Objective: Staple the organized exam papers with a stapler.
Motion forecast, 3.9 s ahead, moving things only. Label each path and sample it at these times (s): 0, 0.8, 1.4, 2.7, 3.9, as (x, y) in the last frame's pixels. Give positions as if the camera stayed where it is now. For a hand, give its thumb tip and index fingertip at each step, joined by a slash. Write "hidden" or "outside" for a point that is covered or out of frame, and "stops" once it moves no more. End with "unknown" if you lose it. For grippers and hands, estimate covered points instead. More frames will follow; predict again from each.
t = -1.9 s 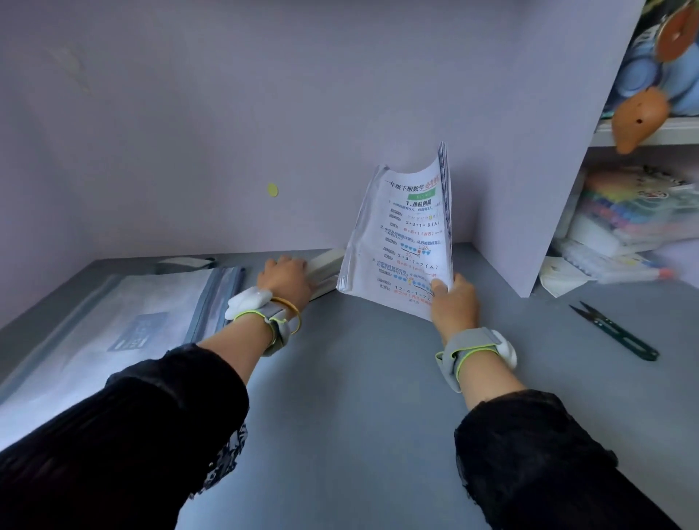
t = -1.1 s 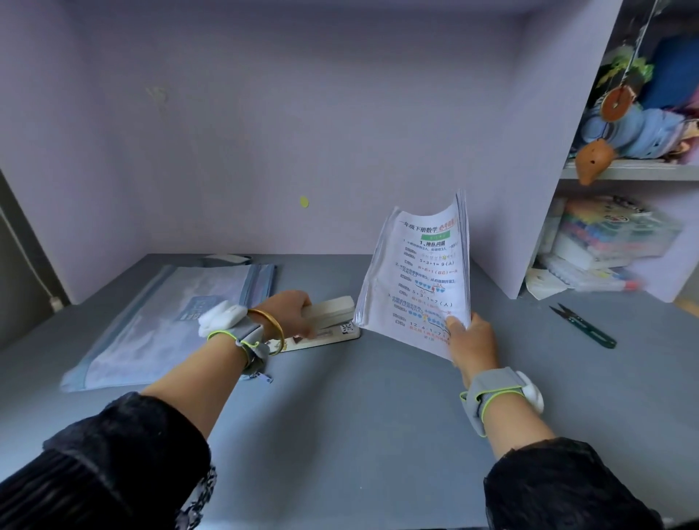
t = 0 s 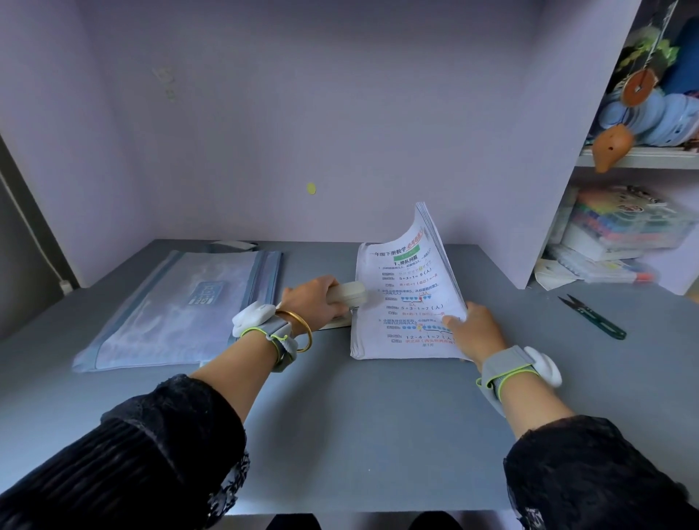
white stapler: (334, 302) (337, 303) (337, 303) (351, 308) (355, 311)
left hand: (346, 303)/(336, 289) (350, 306)/(339, 294) (351, 309)/(340, 296) (351, 277)/(339, 291) (341, 285)/(335, 281)
right hand: (445, 316)/(446, 313) (437, 315)/(441, 312) (436, 316)/(441, 313) (445, 311)/(465, 295) (365, 290)/(370, 287)

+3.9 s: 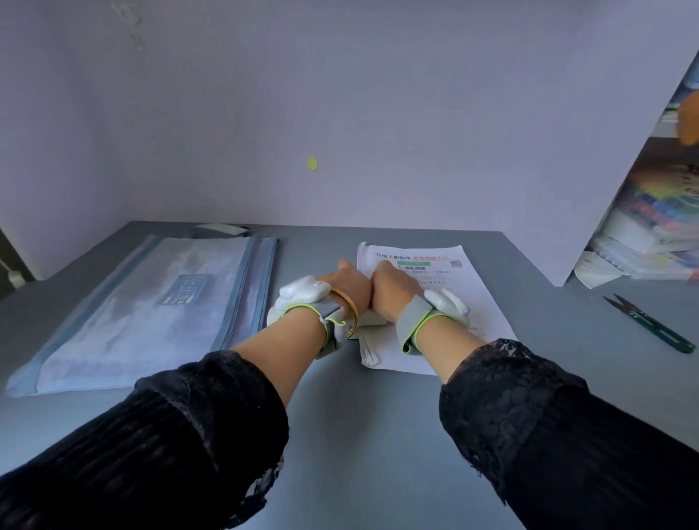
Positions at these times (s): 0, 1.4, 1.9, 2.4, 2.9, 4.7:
white stapler: (364, 314) (351, 310) (349, 308) (355, 270) (358, 262) (362, 272)
left hand: (348, 283)/(340, 277) (373, 262)/(350, 277) (342, 304)/(348, 287) (342, 266)/(349, 258) (342, 268)/(351, 251) (351, 248)/(345, 254)
right hand: (376, 288)/(381, 284) (388, 289)/(378, 282) (410, 299)/(402, 287) (413, 297)/(404, 287) (413, 297)/(401, 287) (372, 247)/(379, 248)

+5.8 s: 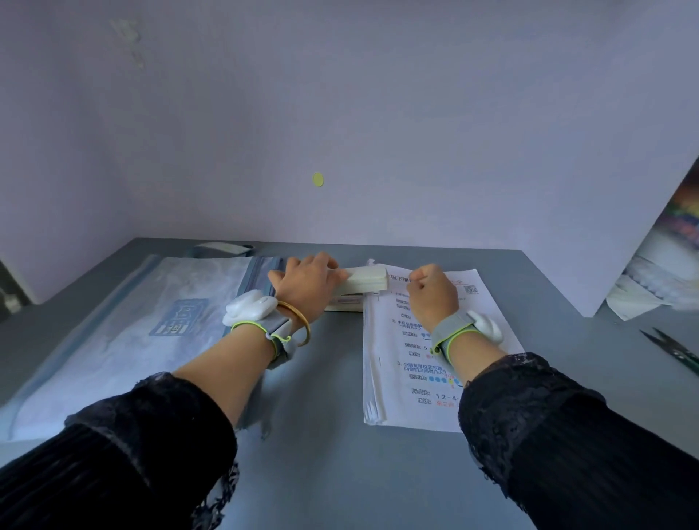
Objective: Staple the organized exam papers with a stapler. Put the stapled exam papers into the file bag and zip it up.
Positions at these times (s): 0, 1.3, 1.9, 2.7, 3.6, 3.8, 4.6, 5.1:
white stapler: (349, 286) (360, 238) (357, 270) stops
stack of printed exam papers: (426, 339) (426, 339) (426, 339) (436, 343) (423, 200) (408, 214) (428, 258) (417, 276)
left hand: (345, 265)/(334, 267) (330, 232)/(332, 226) (358, 289)/(339, 280) (389, 322)/(362, 341) (333, 246)/(338, 243) (345, 271)/(345, 261) (400, 286)/(393, 241) (325, 284)/(320, 254)
right hand: (419, 281)/(413, 277) (416, 282)/(407, 278) (414, 284)/(405, 280) (421, 317)/(408, 313) (454, 253)/(468, 245) (425, 274)/(435, 266) (423, 262)/(400, 266) (404, 297)/(408, 292)

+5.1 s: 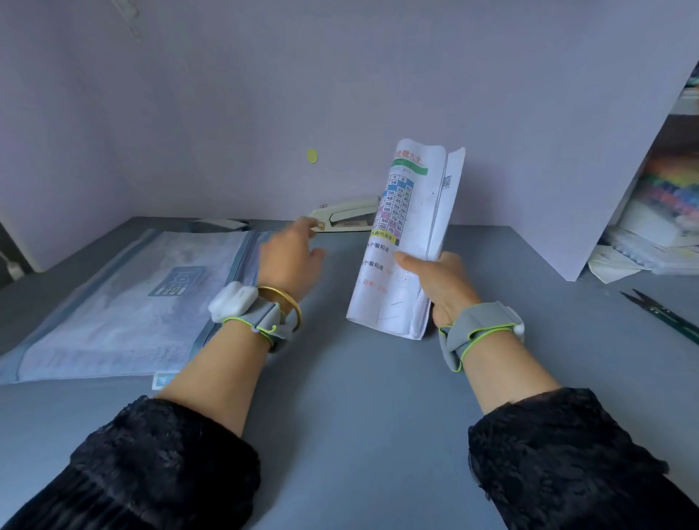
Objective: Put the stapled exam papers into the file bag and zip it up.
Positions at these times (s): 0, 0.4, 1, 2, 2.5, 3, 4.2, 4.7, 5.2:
stack of printed exam papers: (406, 238) (396, 246) (433, 208) (420, 229) (389, 290) (393, 291) (382, 268) (392, 281) (412, 255)
translucent blue zippered file bag: (147, 301) (147, 300) (289, 249) (273, 266) (232, 265) (341, 248) (410, 242) (403, 246) (423, 247)
left hand: (319, 248)/(314, 221) (254, 270)/(244, 262) (349, 256)/(360, 252) (337, 258)/(358, 257) (295, 243)/(308, 212) (364, 255)/(395, 233) (342, 235)/(337, 244) (362, 266)/(356, 268) (346, 250)/(343, 253)
right hand: (394, 258)/(399, 255) (390, 260)/(393, 256) (424, 235)/(427, 231) (424, 244)/(426, 239) (393, 291)/(397, 286) (390, 267)/(404, 277) (416, 259)/(437, 260) (438, 260)/(447, 258) (446, 250)/(445, 245)

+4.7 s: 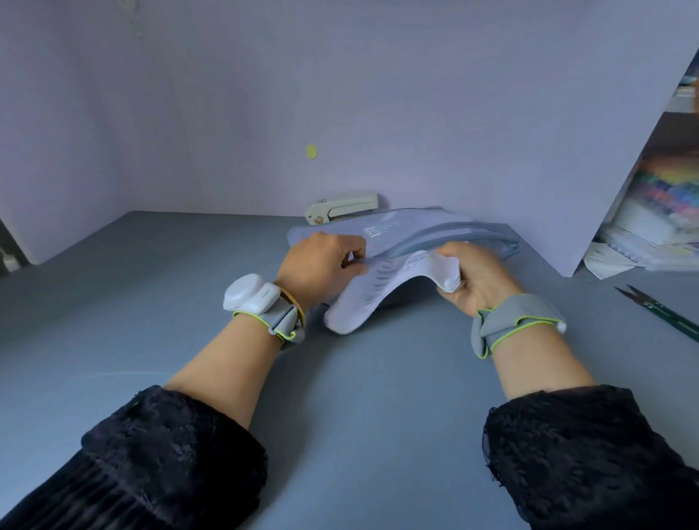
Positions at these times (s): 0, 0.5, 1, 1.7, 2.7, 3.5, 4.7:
stack of printed exam papers: (391, 275) (411, 250) (431, 262) (427, 270) (411, 262) (412, 267) (471, 271)
translucent blue zippered file bag: (404, 237) (425, 239) (444, 235) (456, 245) (472, 265) (440, 252) (443, 249)
left hand: (363, 259)/(356, 261) (346, 243)/(343, 247) (328, 251)/(336, 241) (339, 261)/(353, 249) (392, 256)/(366, 260) (358, 275)/(343, 282) (360, 253)/(355, 265)
right hand: (437, 254)/(447, 252) (446, 244)/(445, 239) (472, 256)/(470, 260) (440, 265)/(450, 267) (400, 258)/(397, 256) (420, 263)/(417, 282) (362, 277)/(362, 279)

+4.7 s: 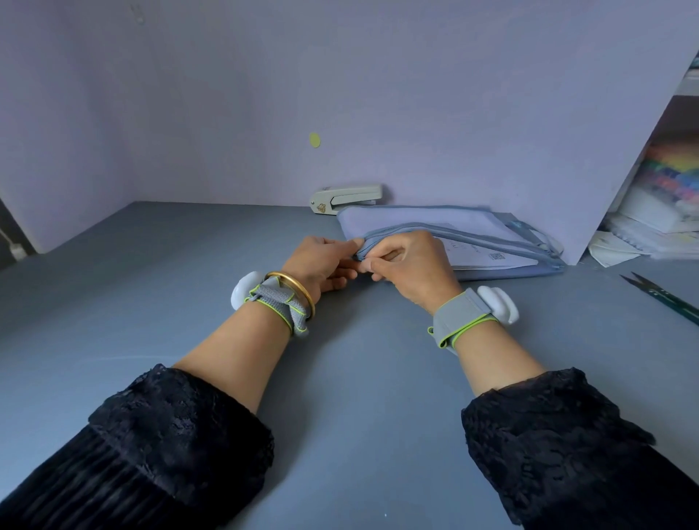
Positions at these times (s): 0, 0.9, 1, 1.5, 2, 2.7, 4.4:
translucent blue zippered file bag: (448, 236) (396, 233) (385, 230) (369, 233) (312, 235) (304, 243) (193, 218)
left hand: (365, 240)/(359, 252) (292, 226)/(292, 224) (278, 224)/(280, 220) (380, 277)/(375, 247) (296, 249)/(311, 239) (304, 273)/(317, 268) (199, 243)/(206, 239)
right hand: (366, 264)/(366, 266) (403, 251)/(401, 262) (411, 251)/(408, 260) (404, 240)/(403, 249) (431, 249)/(424, 266) (395, 245)/(397, 251) (269, 247)/(276, 242)

